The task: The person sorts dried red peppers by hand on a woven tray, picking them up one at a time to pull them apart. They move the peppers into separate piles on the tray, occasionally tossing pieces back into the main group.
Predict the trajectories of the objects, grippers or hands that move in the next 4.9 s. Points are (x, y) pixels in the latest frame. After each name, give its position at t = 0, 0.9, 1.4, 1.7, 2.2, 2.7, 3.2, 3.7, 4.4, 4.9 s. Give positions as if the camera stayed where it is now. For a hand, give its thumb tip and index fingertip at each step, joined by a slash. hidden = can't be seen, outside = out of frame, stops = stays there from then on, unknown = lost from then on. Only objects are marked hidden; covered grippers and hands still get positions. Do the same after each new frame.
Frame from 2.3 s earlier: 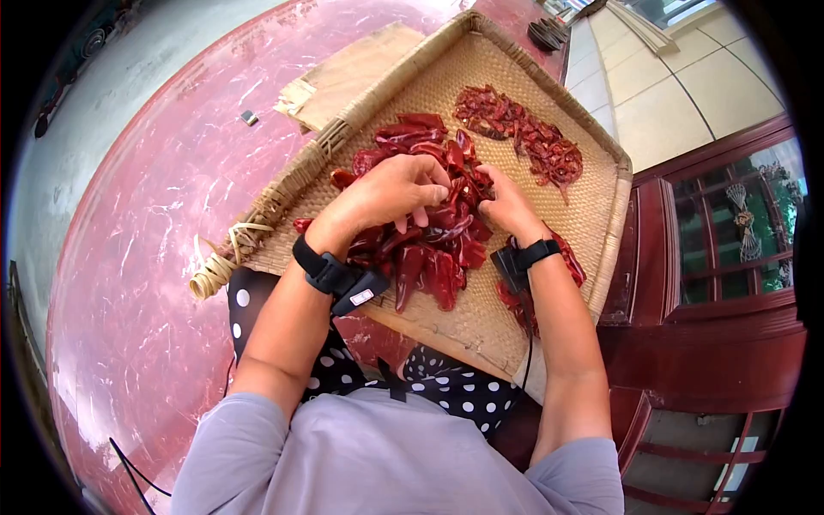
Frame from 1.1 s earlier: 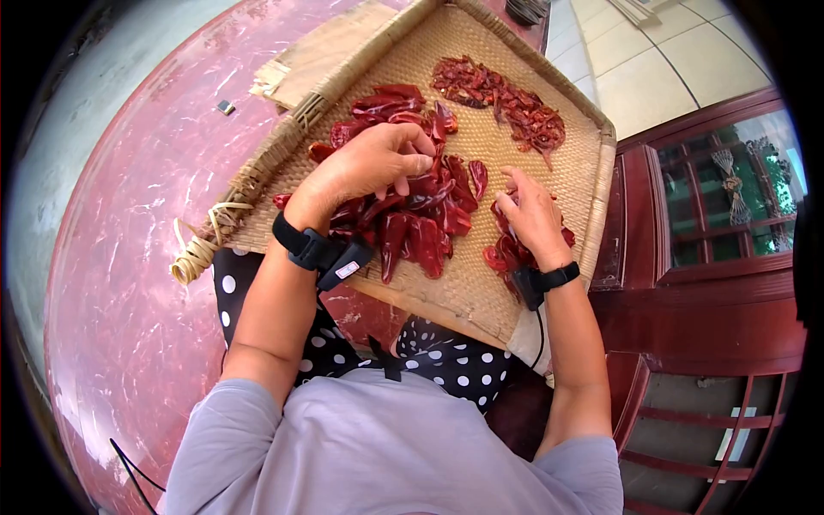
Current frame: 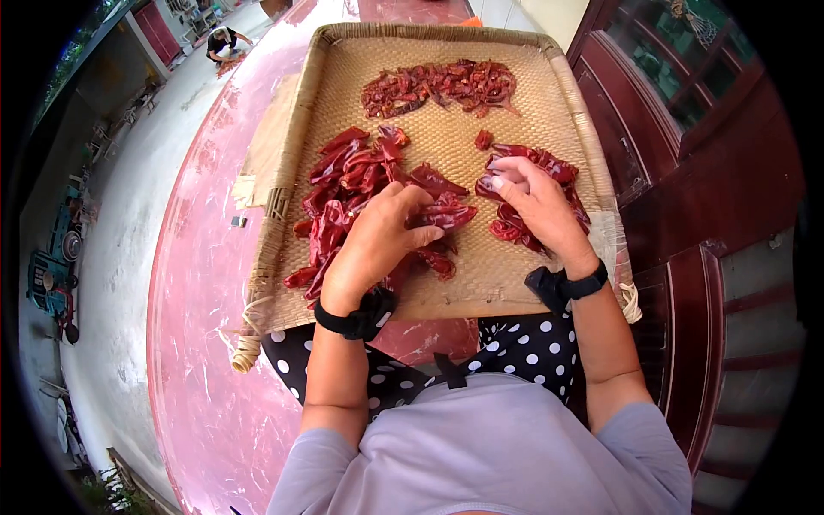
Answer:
wrinkled dried red pepper: (438, 263) (438, 263) (438, 263) (435, 261) (481, 231) (486, 236) hidden hidden hidden hidden
left hand: (437, 234)/(425, 204) (426, 216)/(419, 197) (372, 252)/(373, 218) (382, 272)/(382, 245) (377, 232)/(372, 219) (369, 283)/(362, 263) (389, 301)/(379, 280) (377, 247)/(359, 206) (379, 228)/(372, 203) (446, 245)/(445, 218)
right hand: (492, 185)/(498, 165) (537, 199)/(547, 179) (535, 198)/(545, 176) (440, 272)/(437, 253) (468, 248)/(475, 219) (533, 209)/(544, 185) (461, 264)/(462, 237) (559, 213)/(574, 183) (531, 227)/(540, 200) (553, 201)/(562, 180)

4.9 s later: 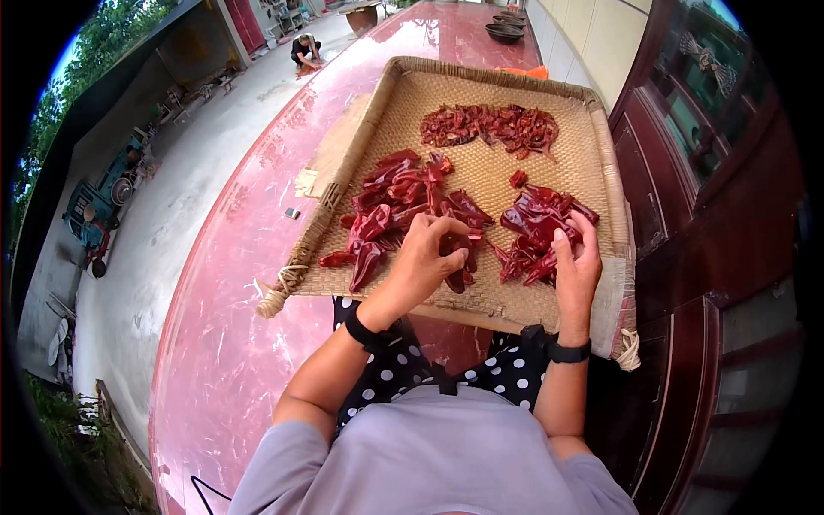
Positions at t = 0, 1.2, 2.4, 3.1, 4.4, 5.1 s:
long dark red pepper: hidden hidden hidden hidden (495, 195) (472, 220)
left hand: (458, 251)/(461, 229) (474, 233)/(467, 225) (478, 259)/(482, 241) (472, 242)/(473, 232) (492, 206)/(495, 188) (481, 201)/(475, 197)
right hand: (557, 232)/(570, 215) (506, 265)/(510, 244) (516, 257)/(517, 237) (505, 257)/(514, 223) (538, 250)/(550, 223) (512, 228)/(518, 208)

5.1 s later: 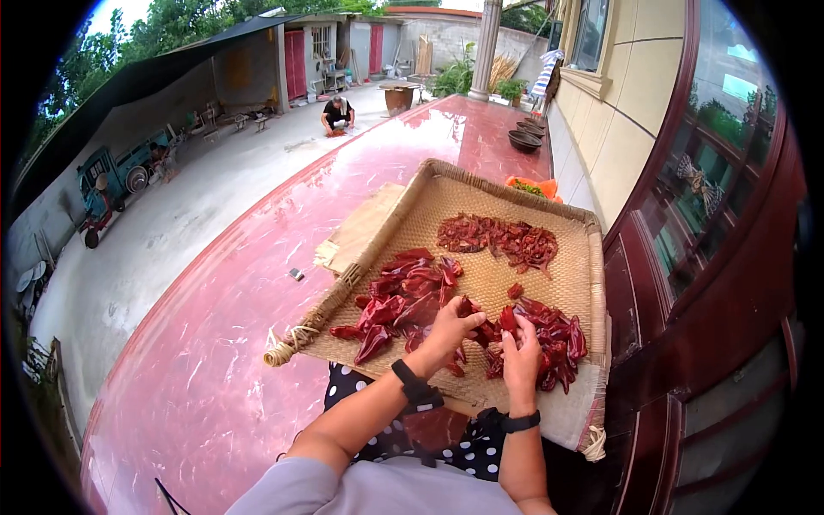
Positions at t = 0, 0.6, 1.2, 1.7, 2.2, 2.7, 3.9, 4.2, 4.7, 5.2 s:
long dark red pepper: (474, 322) (471, 322) (484, 325) (495, 323) (565, 316) hidden hidden hidden hidden hidden
dried red pepper: hidden hidden hidden hidden hidden hidden hidden (472, 307) (515, 300) hidden
dried red pepper: hidden hidden hidden hidden (466, 339) (466, 339) (466, 339) (466, 339) (466, 339) (477, 320)
left hand: (484, 308)/(479, 303) (479, 314)/(476, 313) (478, 314)/(479, 308) (491, 328)/(486, 323) (436, 320)/(439, 304) (436, 309)/(436, 296) (484, 311)/(498, 296) (468, 324)/(466, 321) (501, 309)/(501, 298) (468, 325)/(472, 316)
right hand: (505, 333)/(513, 317) (488, 338)/(489, 321) (534, 323)/(541, 309) (507, 331)/(506, 320) (568, 329)/(576, 310) (536, 341)/(543, 323) (537, 342)/(547, 325) (509, 350)/(513, 335) (523, 351)/(527, 338) (521, 355)/(523, 343)

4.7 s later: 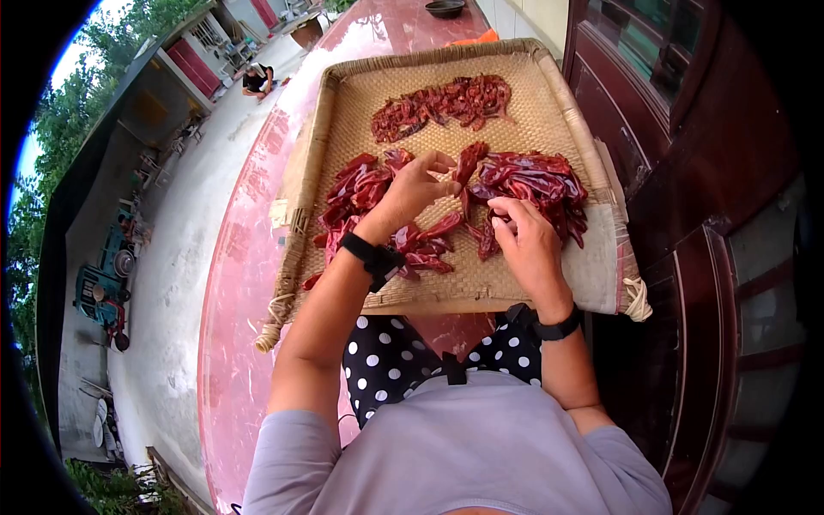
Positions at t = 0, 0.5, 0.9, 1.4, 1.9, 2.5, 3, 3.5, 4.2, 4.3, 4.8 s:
dried red pepper: (444, 225) (443, 202) hidden hidden hidden hidden hidden hidden hidden hidden hidden
broad dried red pepper: hidden hidden hidden hidden hidden hidden hidden hidden (363, 235) (365, 199) (417, 231)
left hand: (456, 180)/(451, 168) (432, 212)/(434, 201) (404, 242)/(420, 223) (396, 228)/(400, 203) (422, 256)/(427, 235) (387, 263)/(397, 260) (376, 267)/(376, 256) (429, 256)/(429, 236) (418, 249)/(427, 222) (377, 234)/(380, 212) (414, 246)/(413, 213)
right hand: (498, 221)/(496, 203) (496, 226)/(493, 210) (447, 243)/(442, 235) (456, 235)/(447, 222) (447, 259)/(441, 240) (482, 225)/(480, 207) (446, 276)/(440, 272) (455, 229)/(447, 220) (492, 216)/(486, 199) (491, 219)/(485, 205) (433, 239)/(435, 211)

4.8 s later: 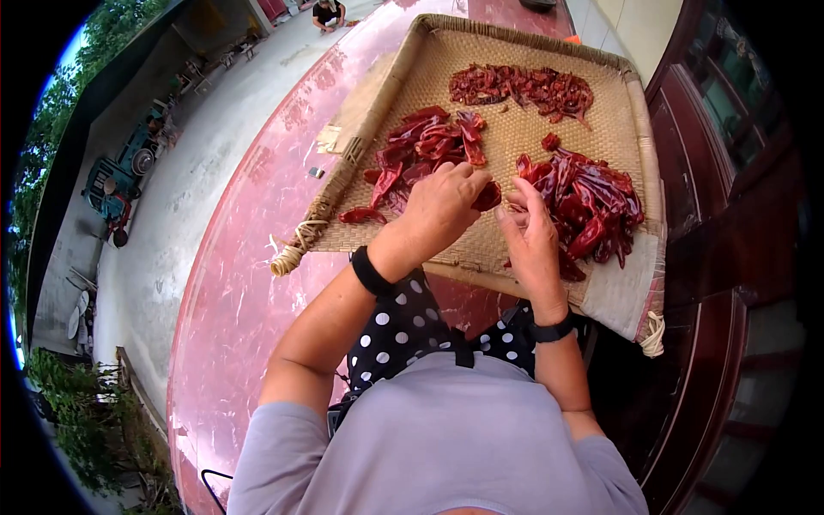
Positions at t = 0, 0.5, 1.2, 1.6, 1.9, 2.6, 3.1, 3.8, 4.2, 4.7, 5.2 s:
broad dried red pepper: (485, 196) (600, 203) hidden hidden hidden hidden hidden hidden hidden hidden hidden
glossy dark red pepper: hidden (421, 224) (600, 220) (612, 244) (611, 246) (610, 249) hidden hidden hidden hidden hidden
slim dark red pepper: hidden hidden hidden hidden hidden hidden hidden hidden hidden (477, 124) (562, 162)
left hand: (479, 209)/(489, 176) (414, 241)/(408, 222) (444, 196)/(459, 183) (431, 203)/(447, 191) (441, 205)/(453, 193) (447, 195)/(449, 182) (504, 224)/(511, 213) (530, 194)/(533, 169) (454, 156)/(456, 140) (475, 143)/(481, 140) (544, 163)/(545, 150)
right hand: (501, 208)/(511, 181) (592, 205)/(608, 187) (605, 222)/(608, 206) (627, 234)/(634, 223) (593, 225)/(597, 209) (483, 227)/(477, 219) (591, 219)/(594, 205) (558, 213)/(563, 190) (618, 212)/(627, 195) (607, 227)/(607, 212) (592, 224)/(592, 211)

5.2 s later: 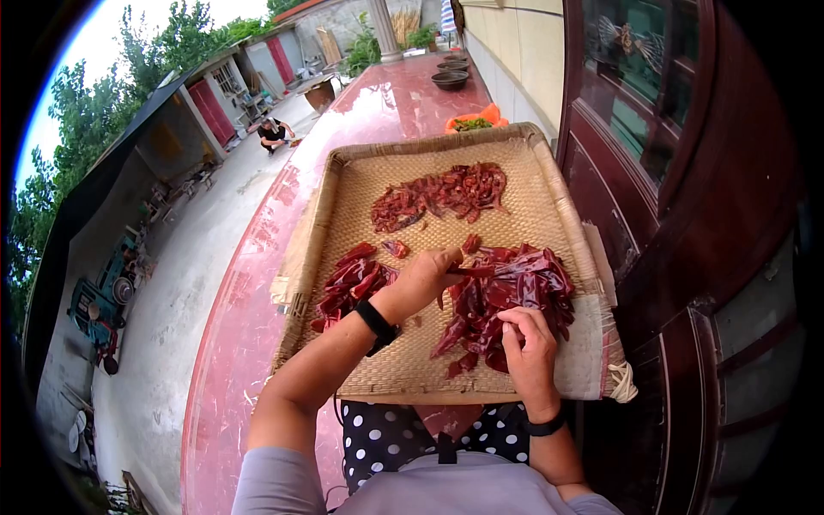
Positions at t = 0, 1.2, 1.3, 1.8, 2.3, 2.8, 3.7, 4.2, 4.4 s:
dried red pepper: hidden hidden hidden hidden hidden hidden (446, 330) (446, 316) (429, 321)
left hand: (458, 279)/(455, 266) (432, 241)/(435, 232) (399, 256)/(410, 244) (386, 308)/(394, 292) (424, 333)/(411, 304) (443, 330)/(429, 307) (442, 304)/(444, 307) (438, 335)/(446, 312) (420, 330)/(422, 309)
right hand: (508, 326)/(504, 315) (509, 338)/(504, 328) (505, 341)/(500, 330) (488, 348)/(483, 339) (467, 360)/(460, 353) (467, 359)/(463, 327) (434, 346)/(438, 306) (458, 311)/(457, 280) (448, 320)/(440, 304)

